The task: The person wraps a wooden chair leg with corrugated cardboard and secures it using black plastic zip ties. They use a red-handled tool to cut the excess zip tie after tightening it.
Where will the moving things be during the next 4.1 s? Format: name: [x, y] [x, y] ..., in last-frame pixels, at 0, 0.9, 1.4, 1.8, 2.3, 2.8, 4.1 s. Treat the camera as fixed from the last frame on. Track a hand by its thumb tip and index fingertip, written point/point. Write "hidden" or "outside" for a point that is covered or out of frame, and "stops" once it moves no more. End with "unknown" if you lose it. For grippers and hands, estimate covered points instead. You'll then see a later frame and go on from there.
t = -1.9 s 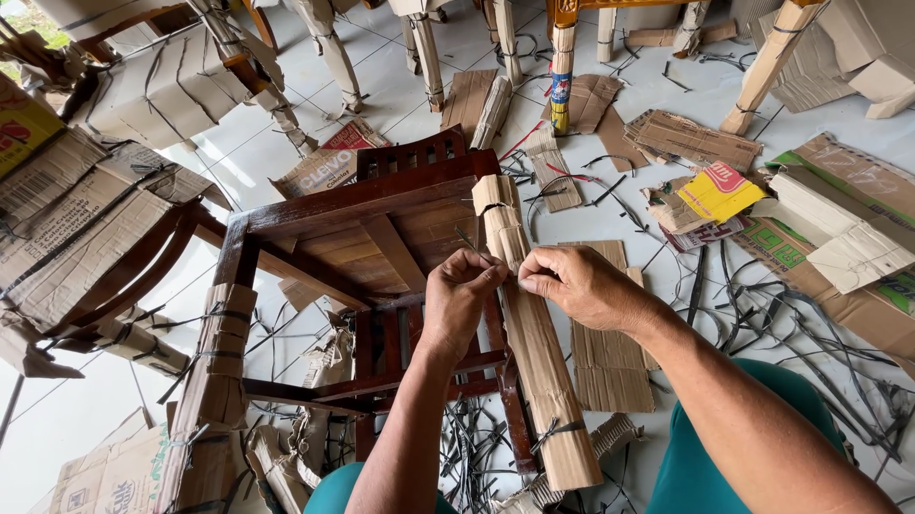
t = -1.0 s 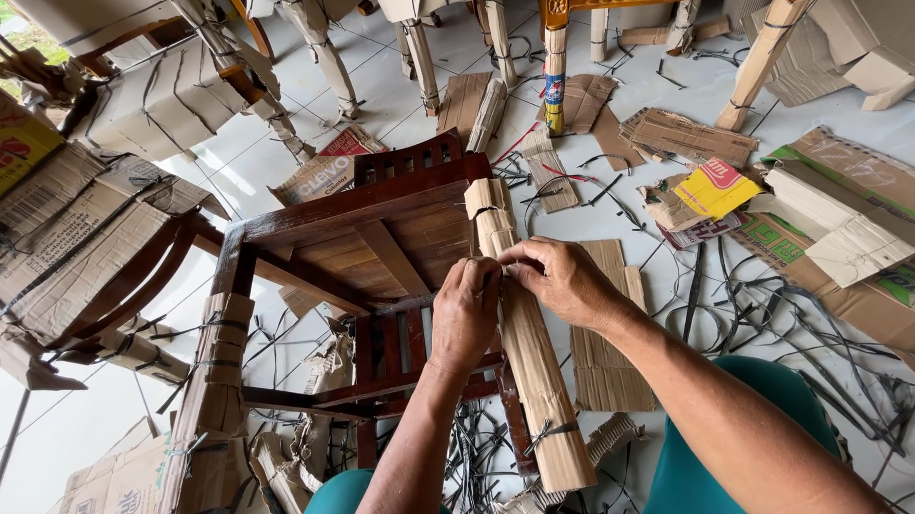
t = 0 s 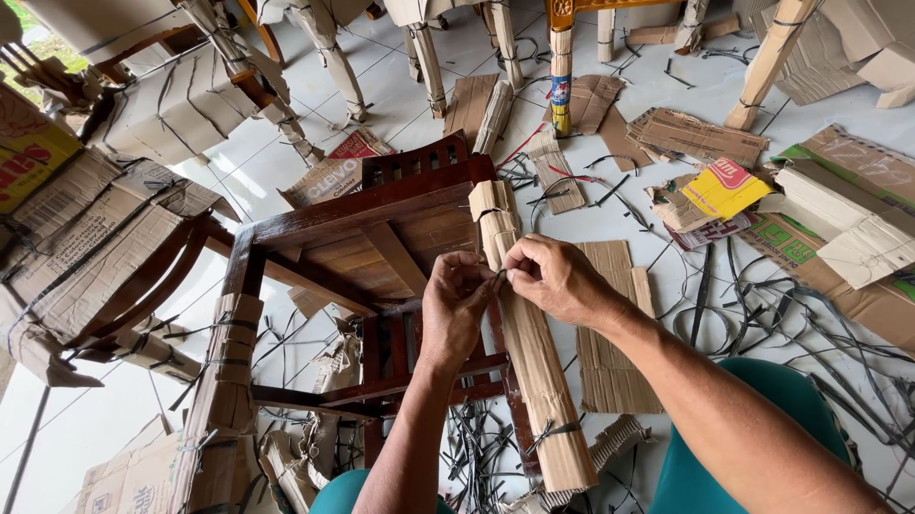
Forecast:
left hand: [499, 275]/[478, 259] [506, 282]/[501, 278] [504, 277]/[499, 275] [502, 277]/[500, 274] [503, 279]/[500, 274] [503, 280]/[502, 277] [507, 286]/[507, 284]
right hand: [511, 275]/[507, 273] [510, 251]/[508, 257] [526, 239]/[531, 241] [529, 285]/[527, 280] [522, 288]/[535, 299] [513, 279]/[528, 285] [534, 230]/[539, 240]

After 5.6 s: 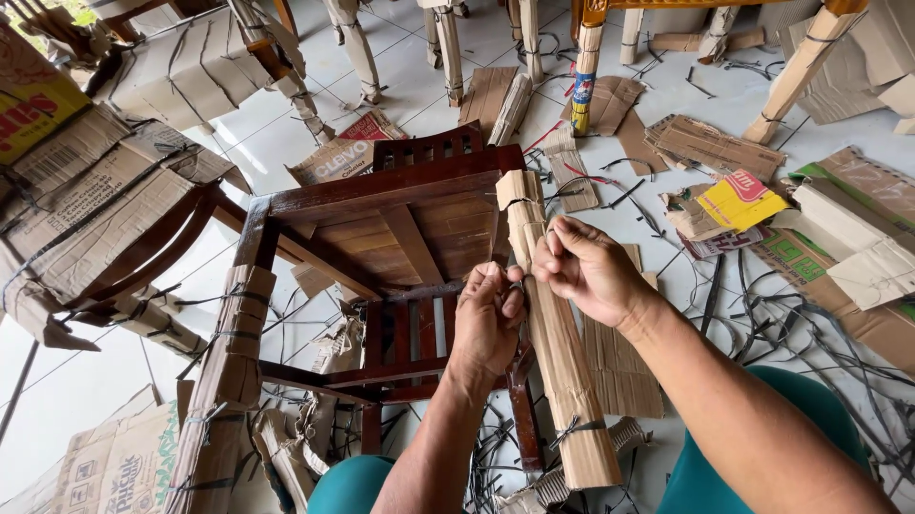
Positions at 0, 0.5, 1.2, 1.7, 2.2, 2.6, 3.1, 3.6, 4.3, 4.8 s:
thin black plastic tie: [526, 278] [535, 275] [545, 258] [543, 257] [538, 262] [545, 260] [533, 274] [524, 279] stops
left hand: [495, 263]/[500, 271] [502, 261]/[510, 277] [548, 267]/[548, 268] [543, 252]/[544, 261] [528, 263]/[522, 251] [536, 266]/[552, 250] [496, 276]/[500, 293] [500, 249]/[507, 273] [493, 251]/[495, 268] [436, 276]/[434, 284]
right hand: [557, 216]/[556, 248] [575, 208]/[576, 238] [545, 237]/[541, 259] [556, 247]/[559, 262] [549, 255]/[551, 267] [544, 255]/[535, 259] [566, 256]/[567, 275] [542, 247]/[553, 267] [544, 274]/[537, 285] [559, 488]/[577, 490]

